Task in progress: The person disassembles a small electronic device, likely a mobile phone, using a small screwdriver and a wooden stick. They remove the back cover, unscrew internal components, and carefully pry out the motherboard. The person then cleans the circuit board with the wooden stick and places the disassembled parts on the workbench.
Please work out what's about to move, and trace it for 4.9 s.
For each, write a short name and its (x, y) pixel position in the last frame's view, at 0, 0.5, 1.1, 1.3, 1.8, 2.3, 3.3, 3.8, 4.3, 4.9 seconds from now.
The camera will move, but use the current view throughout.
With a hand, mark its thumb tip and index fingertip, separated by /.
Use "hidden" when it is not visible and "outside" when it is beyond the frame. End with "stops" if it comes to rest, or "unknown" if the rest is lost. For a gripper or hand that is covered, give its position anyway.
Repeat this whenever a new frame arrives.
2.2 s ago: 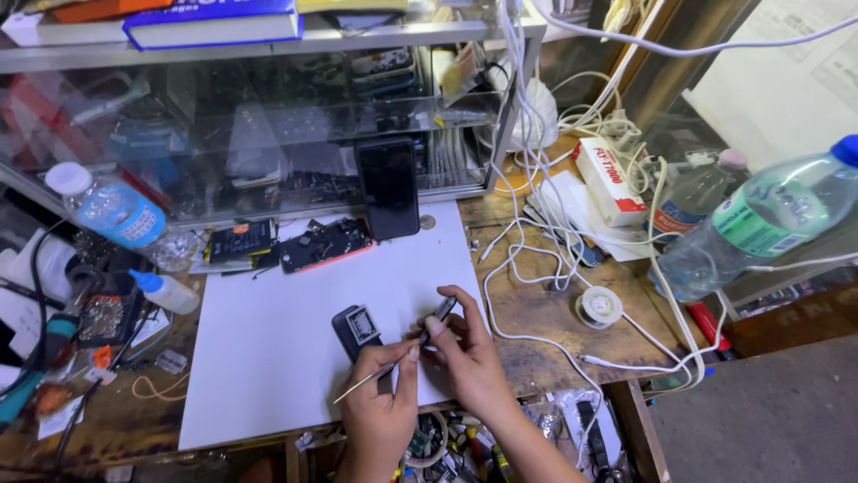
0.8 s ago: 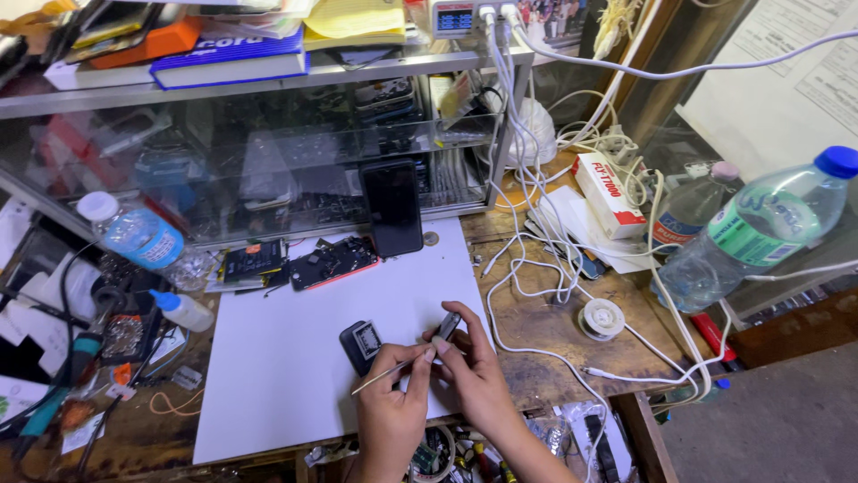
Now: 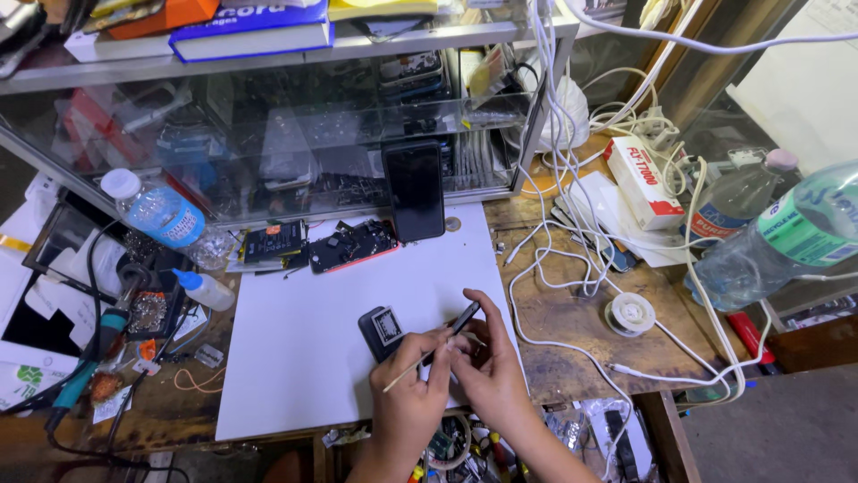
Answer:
thin metal pry tool: (413, 368) (402, 358) (394, 360) (406, 362) (420, 371) (425, 367) (385, 328) (369, 375) (386, 384) (408, 401)
left hand: (445, 347)/(439, 341) (439, 345)/(439, 341) (441, 341)/(438, 336) (441, 338)/(438, 330) (448, 339)/(443, 334) (451, 337)/(449, 330) (416, 317)/(430, 322) (377, 356)/(401, 359) (418, 368)/(413, 361) (430, 373)/(420, 371)
right hand: (448, 357)/(471, 295) (445, 354)/(471, 296) (441, 355)/(466, 294) (443, 348)/(468, 291) (442, 354)/(466, 297) (446, 348)/(468, 295) (441, 357)/(471, 285) (457, 334)/(474, 283) (455, 337)/(483, 281) (449, 344)/(482, 280)

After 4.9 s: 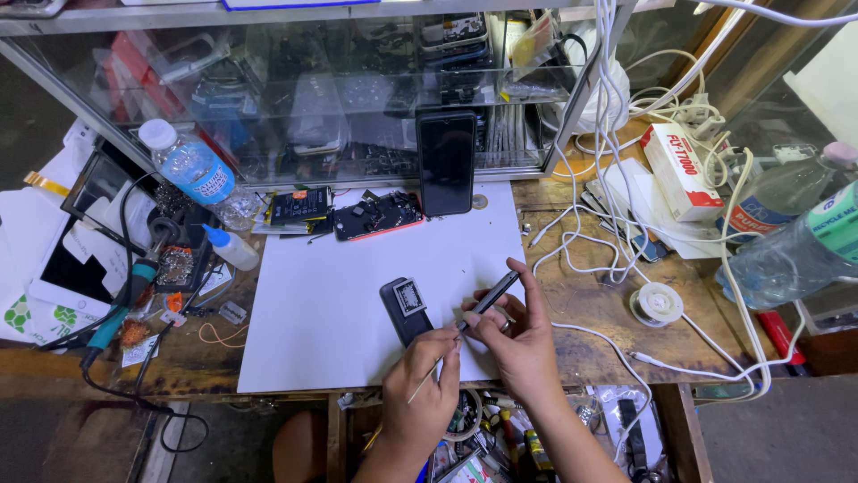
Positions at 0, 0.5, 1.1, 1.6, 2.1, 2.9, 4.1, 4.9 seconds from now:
thin metal pry tool: (430, 372) (424, 357) (419, 332) (425, 366) (412, 338) (427, 381) (418, 356) (427, 370)
left hand: (454, 347)/(444, 344) (453, 341)/(447, 334) (454, 333)/(450, 334) (456, 343)/(447, 339) (454, 336)/(453, 333) stops
right hand: (474, 321)/(511, 260) (476, 322)/(511, 264) (476, 323)/(509, 263) (487, 312)/(510, 261) (485, 315)/(510, 262) (498, 301)/(506, 266) (501, 301)/(505, 266) (496, 312)/(516, 262)

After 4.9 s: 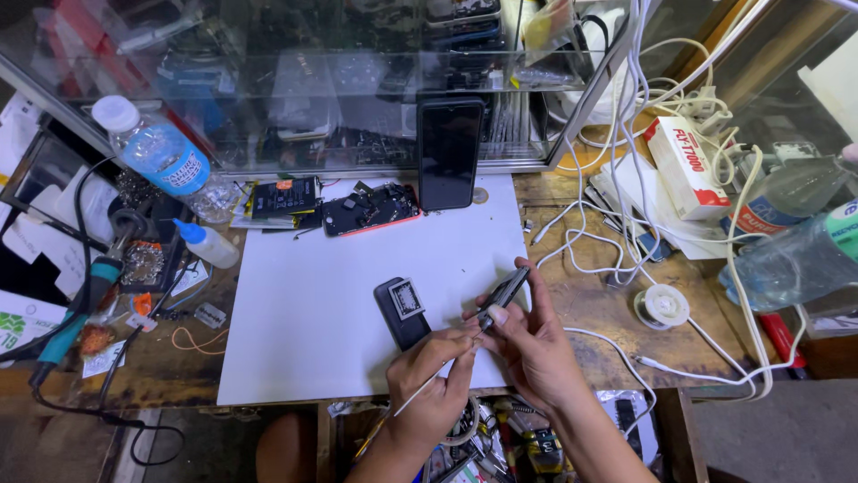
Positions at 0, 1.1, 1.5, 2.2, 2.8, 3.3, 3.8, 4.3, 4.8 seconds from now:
black keypad phone: (503, 297) (505, 298) (504, 299) (501, 300) (488, 319) (492, 331) (483, 338) (480, 341) (475, 343)
thin metal pry tool: (429, 381) (414, 361) (413, 358) (417, 366) (405, 359) (405, 361) (422, 379) (422, 374) (406, 364)
left hand: (468, 345)/(463, 342) (463, 338)/(452, 340) (462, 336)/(454, 336) (460, 341)/(451, 340) (450, 339)/(441, 334) (448, 342)/(440, 335) (471, 359)/(463, 348) (471, 359)/(462, 350) (455, 354)/(452, 353)
right hand: (501, 316)/(520, 261) (489, 320)/(532, 262) (488, 320)/(530, 262) (482, 325)/(527, 260) (488, 326)/(518, 278) (478, 348)/(511, 303) (466, 366)/(496, 327) (461, 370)/(493, 337) (461, 367)/(486, 335)

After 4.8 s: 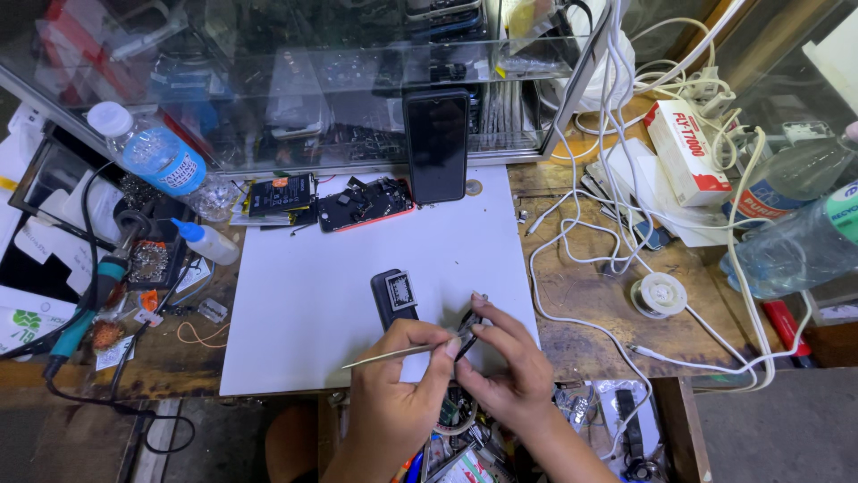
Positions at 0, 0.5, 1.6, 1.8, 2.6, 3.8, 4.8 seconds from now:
black keypad phone: (468, 331) (464, 324) (475, 343) (481, 338) (494, 338) (501, 337) (502, 341)
thin metal pry tool: (398, 353) (421, 340) (375, 341) (396, 343) (445, 342) (464, 346) (482, 325)
left hand: (446, 342)/(444, 342) (456, 355)/(446, 326) (390, 324)/(421, 332) (433, 333)/(441, 336) (479, 340)/(469, 329) (495, 338)/(493, 330) (505, 335)/(498, 330)
right hand: (454, 355)/(478, 323) (454, 362)/(465, 330) (510, 351)/(506, 332) (502, 347)/(500, 327) stops

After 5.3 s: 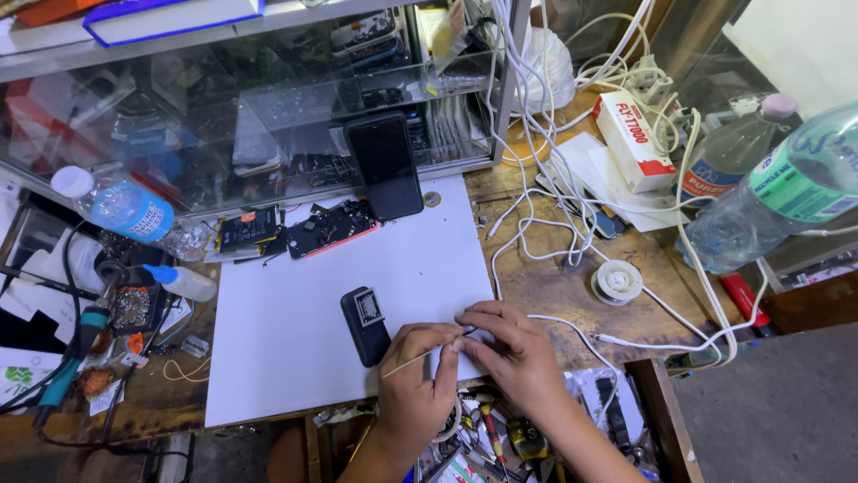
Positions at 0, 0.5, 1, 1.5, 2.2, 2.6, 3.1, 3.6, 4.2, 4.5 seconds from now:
black keypad phone: (469, 331) (456, 331) (455, 314) (462, 307) (457, 315) (442, 288) (409, 318) (403, 323) (442, 280) (450, 281)
thin metal pry tool: (418, 357) (394, 346) (391, 364) (396, 352) (417, 394) (333, 374) (255, 356) (267, 340) stops
black phone back cover with battery: (366, 326) (366, 326) (366, 326) (366, 326) (366, 326) (366, 326) (350, 314) (349, 316) (342, 312) (342, 312)
left hand: (451, 346)/(444, 336) (436, 329)/(425, 321) (430, 333)/(420, 328) (437, 328)/(428, 323) (450, 336)/(439, 332) (448, 349)/(443, 342) (295, 331)/(288, 326) (305, 322)/(305, 318) (298, 324)/(296, 319) (300, 321)/(298, 316)
right hand: (464, 345)/(464, 317) (431, 333)/(463, 280) (431, 323)/(452, 299) (433, 322)/(464, 298) (426, 328)/(454, 309) (425, 352)/(445, 325) (437, 333)/(431, 295) (407, 347)/(395, 304) (453, 264)/(414, 265) (443, 287)/(433, 288)

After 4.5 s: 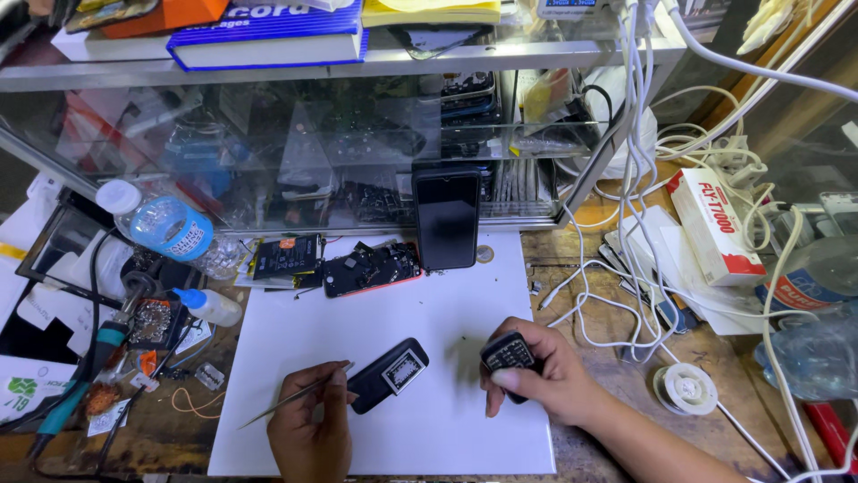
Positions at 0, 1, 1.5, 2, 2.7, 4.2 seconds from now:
black keypad phone: (509, 362) (496, 397) (495, 398) (496, 393) (493, 372) (492, 377)
thin metal pry tool: (296, 396) (446, 456) (441, 456) (436, 457) (428, 448) (421, 447)
left hand: (337, 374)/(336, 367) (479, 422)/(461, 429) (474, 423)/(454, 429) (473, 419)/(459, 423) (477, 397)/(460, 404) (470, 401)/(454, 410)
right hand: (502, 370)/(488, 366) (473, 433)/(480, 403) (482, 426)/(477, 401) (476, 424)/(478, 396) (474, 408)/(479, 378) (470, 410)/(478, 383)

